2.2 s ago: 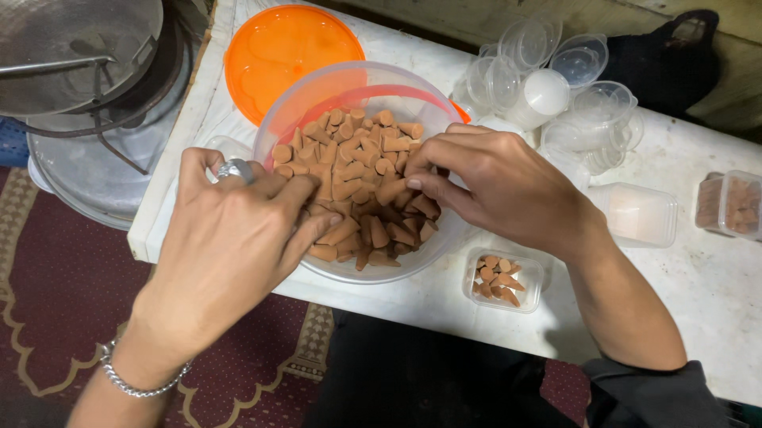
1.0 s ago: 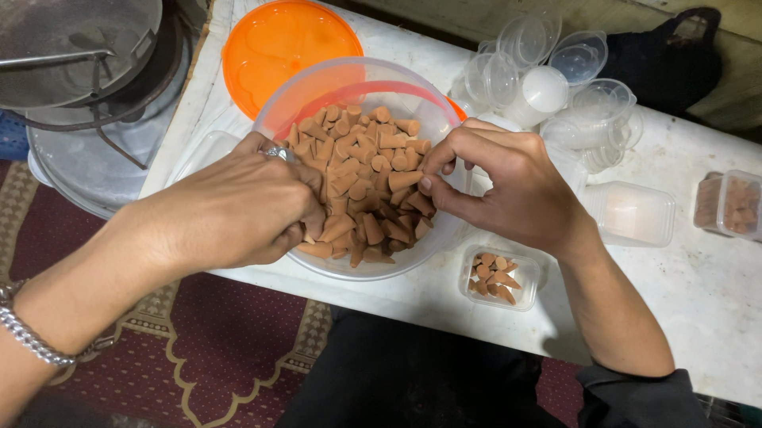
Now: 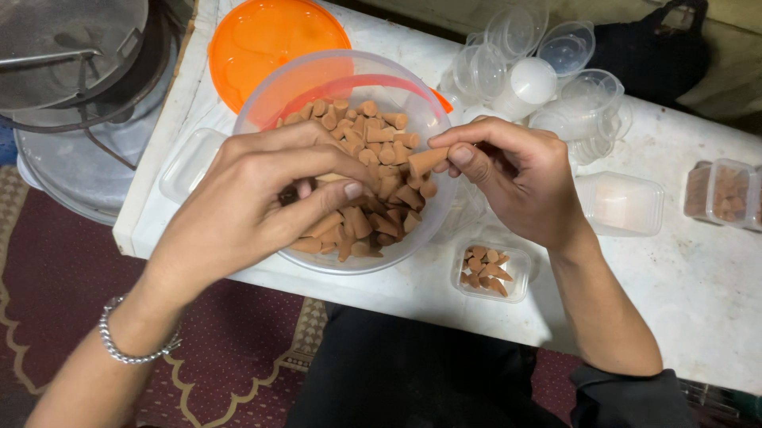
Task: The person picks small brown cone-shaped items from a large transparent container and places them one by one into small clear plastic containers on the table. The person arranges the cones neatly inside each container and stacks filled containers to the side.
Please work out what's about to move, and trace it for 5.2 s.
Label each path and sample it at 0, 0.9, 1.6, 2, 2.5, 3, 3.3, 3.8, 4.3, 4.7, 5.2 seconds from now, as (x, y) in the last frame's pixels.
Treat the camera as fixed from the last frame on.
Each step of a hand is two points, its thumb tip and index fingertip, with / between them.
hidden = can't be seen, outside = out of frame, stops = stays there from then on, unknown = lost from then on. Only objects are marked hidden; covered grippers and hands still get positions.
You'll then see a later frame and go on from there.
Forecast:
small brown cone: (427, 160) (543, 244) (510, 283) (502, 280) (501, 283) (496, 285) (498, 286) (497, 286) (497, 286) (497, 286) hidden
small brown cone: (333, 181) (472, 279) (481, 276) (481, 276) (481, 276) (478, 275) stops
left hand: (359, 192)/(369, 185) (501, 279)/(502, 288) (493, 282)/(491, 279) (487, 281)/(484, 283) (483, 289)/(480, 278) (484, 296)/(480, 282) (480, 296)/(479, 276) (478, 300)/(478, 279) (479, 297)/(482, 282) (454, 325)/(440, 312) (364, 297)/(355, 297)
right hand: (454, 153)/(437, 144) (542, 264)/(539, 227) (503, 287)/(507, 279) (499, 284)/(502, 285) (498, 287)/(500, 289) (499, 290)/(499, 290) (507, 281)/(505, 277) (508, 283)/(501, 278) (535, 275)/(521, 275) (544, 266)/(533, 264) (525, 232)/(516, 229)

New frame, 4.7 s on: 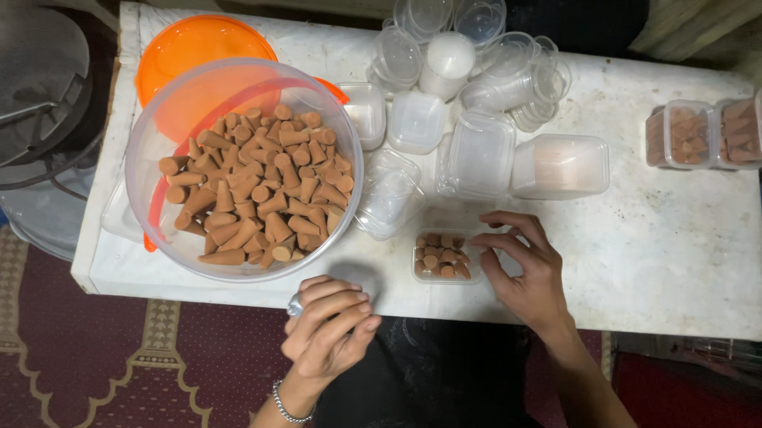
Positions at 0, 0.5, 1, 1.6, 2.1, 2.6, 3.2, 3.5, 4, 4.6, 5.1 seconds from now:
small brown cone: hidden hidden hidden hidden hidden (273, 136) (290, 146) (297, 146) (306, 148) (303, 153) (332, 161)
small brown cone: hidden hidden hidden hidden hidden hidden hidden hidden hidden (202, 148) (212, 167)
left hand: (381, 318)/(366, 308) (265, 306)/(262, 307) (162, 208)/(172, 219) (149, 150)/(163, 134) (217, 182)/(196, 197) (218, 165)/(207, 178) (247, 132)/(245, 152) (243, 133)/(244, 141) (247, 140)/(244, 152) (223, 146)/(232, 136) (232, 172)/(236, 152)
right hand: (486, 244)/(473, 243) (436, 214)/(426, 213) (309, 160)/(297, 151) (284, 143)/(268, 160) (251, 142)/(278, 144) (280, 140)/(284, 135) (290, 152)/(275, 138) (302, 161)/(293, 138) (309, 164)/(299, 139) (316, 163)/(314, 146) (349, 165)/(343, 159)

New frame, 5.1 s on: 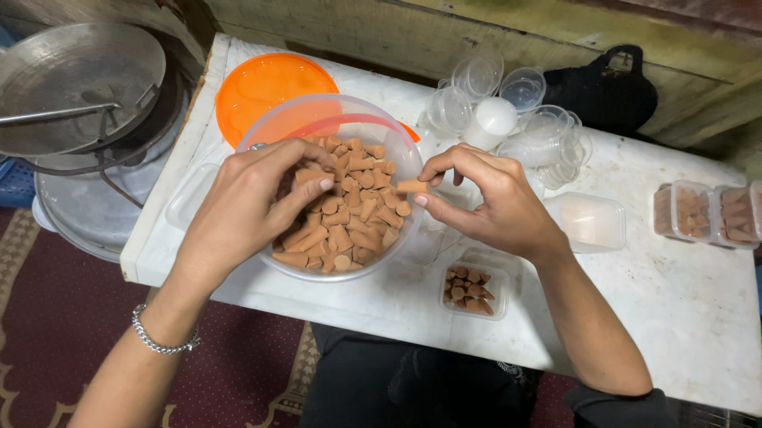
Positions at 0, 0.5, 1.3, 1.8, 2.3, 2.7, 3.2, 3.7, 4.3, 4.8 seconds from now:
small brown cone: (413, 187) (492, 240) (491, 294) hidden hidden hidden hidden hidden hidden hidden
small brown cone: (313, 177) (404, 231) (489, 298) hidden hidden hidden hidden hidden hidden hidden
left hand: (329, 183)/(335, 167) (408, 243)/(418, 215) (499, 303)/(490, 303) (499, 308)/(489, 309) (505, 305)/(495, 306) (499, 312)/(493, 304) (492, 324)/(483, 266) (479, 322)/(478, 265) (471, 320)/(471, 272) (473, 320)/(474, 272)
right hand: (425, 192)/(424, 186) (492, 250)/(499, 236) (495, 291)/(497, 285) (497, 291)/(490, 292) (519, 290)/(508, 285) (507, 302)/(500, 297) (489, 307)/(487, 300) (490, 298)/(493, 307) (502, 289)/(498, 291) (492, 300)/(495, 303)

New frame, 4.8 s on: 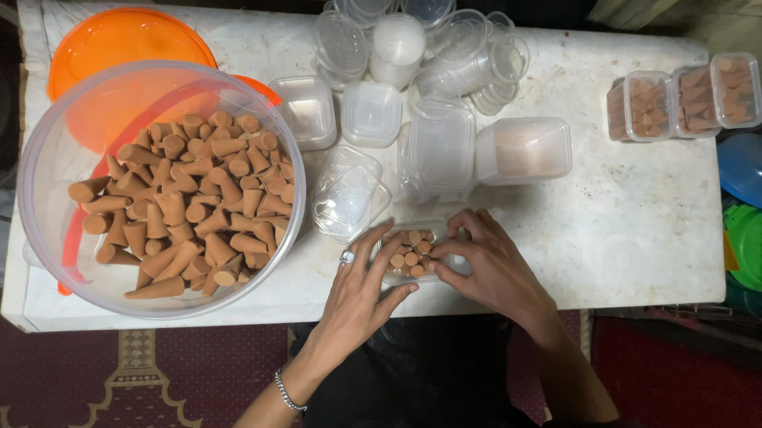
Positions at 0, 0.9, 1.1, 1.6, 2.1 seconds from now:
right hand: (435, 259)/(439, 261) (434, 268)/(438, 261) (434, 263)/(437, 266) (429, 251)/(442, 260) (437, 242)/(445, 245)

